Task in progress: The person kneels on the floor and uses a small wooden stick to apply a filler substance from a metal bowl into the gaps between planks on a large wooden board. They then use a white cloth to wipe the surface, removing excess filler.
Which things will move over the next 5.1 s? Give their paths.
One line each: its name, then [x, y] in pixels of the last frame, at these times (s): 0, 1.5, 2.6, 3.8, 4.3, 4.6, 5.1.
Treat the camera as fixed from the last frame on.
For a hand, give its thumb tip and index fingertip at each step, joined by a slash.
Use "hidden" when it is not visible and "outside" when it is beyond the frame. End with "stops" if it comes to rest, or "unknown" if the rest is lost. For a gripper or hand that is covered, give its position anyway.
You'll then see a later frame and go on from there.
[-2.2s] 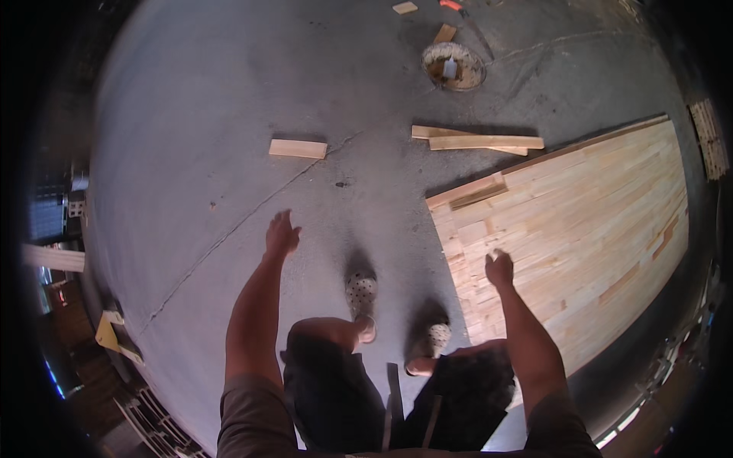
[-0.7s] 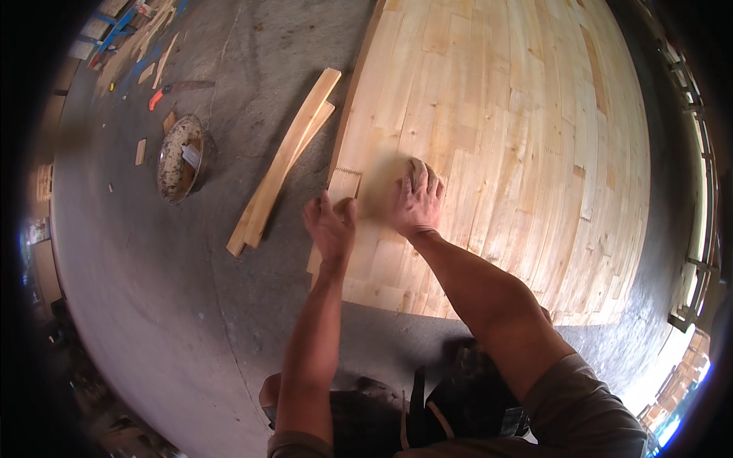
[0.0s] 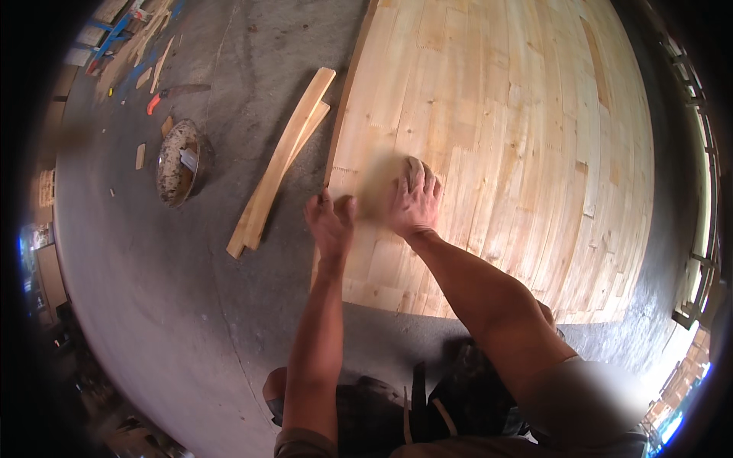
short wooden block: [339, 197] [361, 222] [361, 222] [346, 200] [320, 215] [322, 225] [327, 229]
long wooden stick: [282, 156] [282, 156] [282, 156] [276, 165] [358, 132] [397, 119] [404, 127]
left hand: [352, 204]/[325, 190] [341, 248]/[339, 257] [359, 244]/[346, 257] [374, 195]/[346, 195] [347, 208]/[329, 209] [353, 214]/[332, 218] [365, 220]/[339, 222]
right hand: [394, 188]/[404, 162] [390, 171]/[405, 147] [367, 176]/[410, 131] [311, 98]/[292, 103] [424, 112]/[433, 106] [480, 120]/[485, 117] [471, 150]/[481, 135]

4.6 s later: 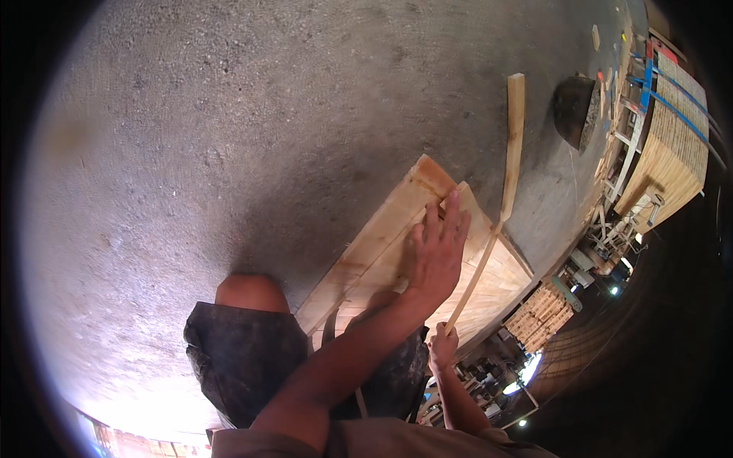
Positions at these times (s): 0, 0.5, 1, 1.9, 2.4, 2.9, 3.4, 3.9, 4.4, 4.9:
short wooden block: [463, 199] [463, 216] [463, 216] [466, 209] [453, 206] [467, 206] [487, 222] [514, 247] [519, 240] [521, 237]
long wooden stick: [475, 278] [458, 269] [448, 265] [444, 277] stops
left hand: [452, 241]/[461, 215] [429, 238]/[442, 208] [435, 253]/[447, 226] [430, 240]/[419, 202] [430, 237]/[423, 204] [429, 239]/[427, 207] [445, 238]/[453, 222] [446, 232]/[448, 223] [416, 205]/[424, 194] [413, 202]/[417, 196]
right hand: [441, 323]/[439, 325] [415, 307]/[420, 312] [399, 301]/[406, 306] [450, 208]/[467, 197] [438, 200]/[457, 189] [457, 194]/[469, 191] [485, 214]/[489, 208] [506, 236]/[509, 225] [512, 223]/[510, 214] [508, 222]/[511, 211]

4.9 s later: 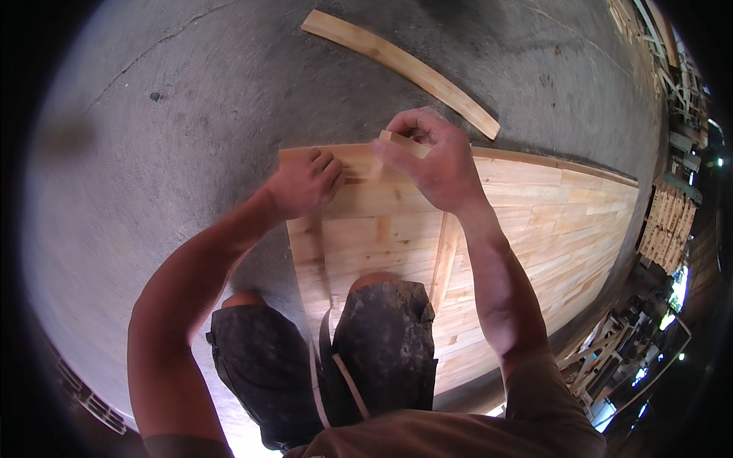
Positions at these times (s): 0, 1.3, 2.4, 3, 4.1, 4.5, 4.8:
short wooden block: [400, 151] [379, 166] [362, 163] [358, 162] [365, 164] stops
long wooden stick: [448, 238] [448, 238] [448, 238] [448, 238] [451, 212] [454, 171] [311, 187]
left hand: [329, 185]/[329, 178] [348, 189]/[349, 187] [340, 177]/[344, 185] [255, 173]/[263, 177] [378, 182]/[382, 151] [388, 173]/[389, 145] [395, 166]/[393, 144]
right hand: [375, 147]/[388, 130] [359, 159]/[378, 143] [384, 167]/[378, 143] [395, 177]/[388, 149] [426, 263]/[459, 247] [505, 247]/[506, 217] [497, 218]/[419, 174]

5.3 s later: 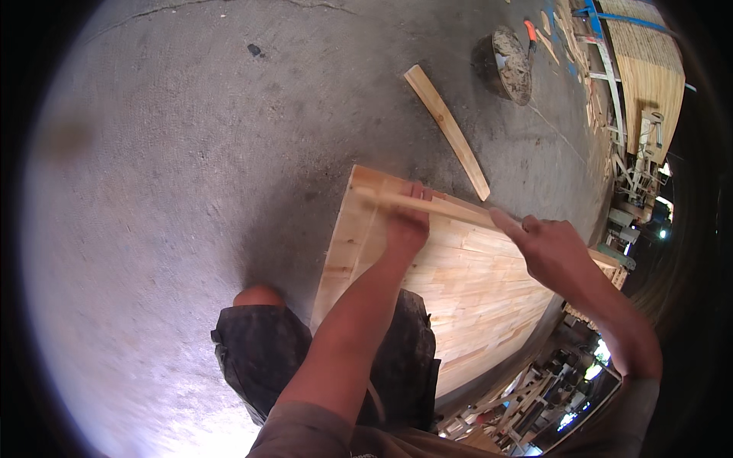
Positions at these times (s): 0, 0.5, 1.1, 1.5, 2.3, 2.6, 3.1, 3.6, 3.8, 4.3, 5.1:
long wooden stick: [447, 208] [531, 198] [436, 265] [452, 274] [457, 270] [446, 273] [489, 280] [460, 276] [476, 296] stops
left hand: [416, 207]/[419, 189] [391, 207]/[402, 184] [366, 191]/[379, 174] [367, 188]/[385, 173] [365, 192]/[379, 173] [363, 190]/[376, 169] [422, 226]/[447, 213] [431, 234]/[446, 221] [441, 231]/[456, 219] [444, 215]/[458, 194] [367, 202]/[371, 174]
right hand: [524, 243]/[493, 209] [514, 279]/[527, 258] [427, 314]/[436, 305] [428, 311]/[436, 304] [434, 311]/[444, 304] [425, 313]/[434, 305] [458, 312]/[469, 309] [443, 317]/[453, 310] [447, 320]/[460, 318] [446, 313]/[456, 317] [448, 314]/[458, 319]

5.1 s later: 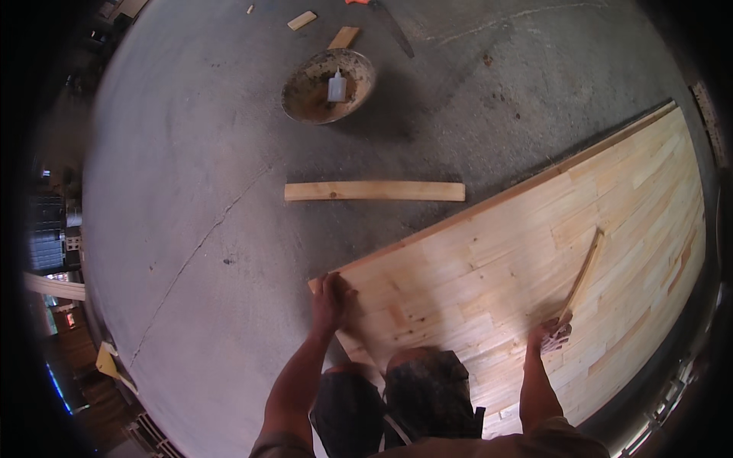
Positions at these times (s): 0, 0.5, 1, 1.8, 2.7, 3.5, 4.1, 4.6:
long wooden stick: [582, 281] [537, 350] stops
metal bowl of filler: [329, 86] [332, 89] [508, 229] [551, 294] [544, 294] stops
small white glue bottle: [337, 88] [337, 88] [501, 234] [513, 320] stops
left hand: [349, 291]/[334, 273] [348, 286]/[338, 276] [348, 288]/[340, 269] [346, 289]/[338, 268] [343, 287]/[337, 268] [335, 285]/[337, 268] stops
right hand: [556, 318]/[573, 315] [339, 136]/[339, 120] [495, 284]/[492, 272] [524, 283]/[524, 275] [369, 299]/[380, 280] [355, 317]/[351, 288] [407, 275]/[432, 252] [535, 305]/[537, 285]

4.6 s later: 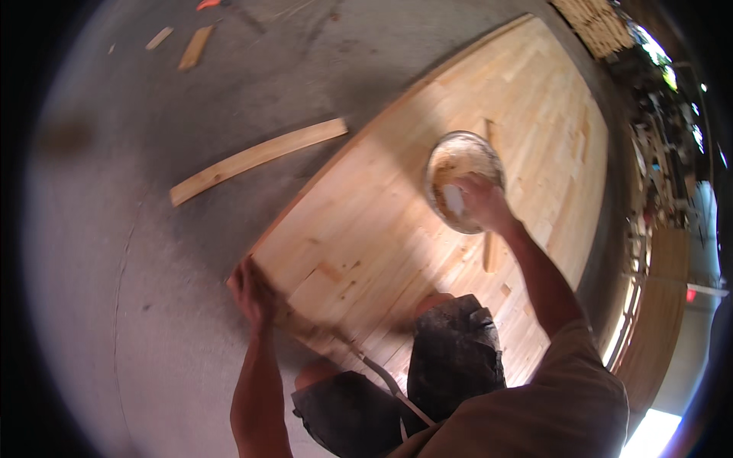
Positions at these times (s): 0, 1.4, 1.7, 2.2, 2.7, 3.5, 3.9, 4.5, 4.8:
small white glue bottle: [454, 199] [274, 300] [291, 285] [328, 246] [340, 231] [349, 214] [372, 221] [431, 247] [430, 246]
right hand: [462, 204]/[454, 183] [286, 296]/[302, 292] [301, 280]/[316, 278] [330, 240]/[346, 241] [337, 227]/[355, 231] [349, 219]/[356, 209] [363, 231]/[369, 214] [416, 251]/[425, 236] [417, 248]/[428, 233]

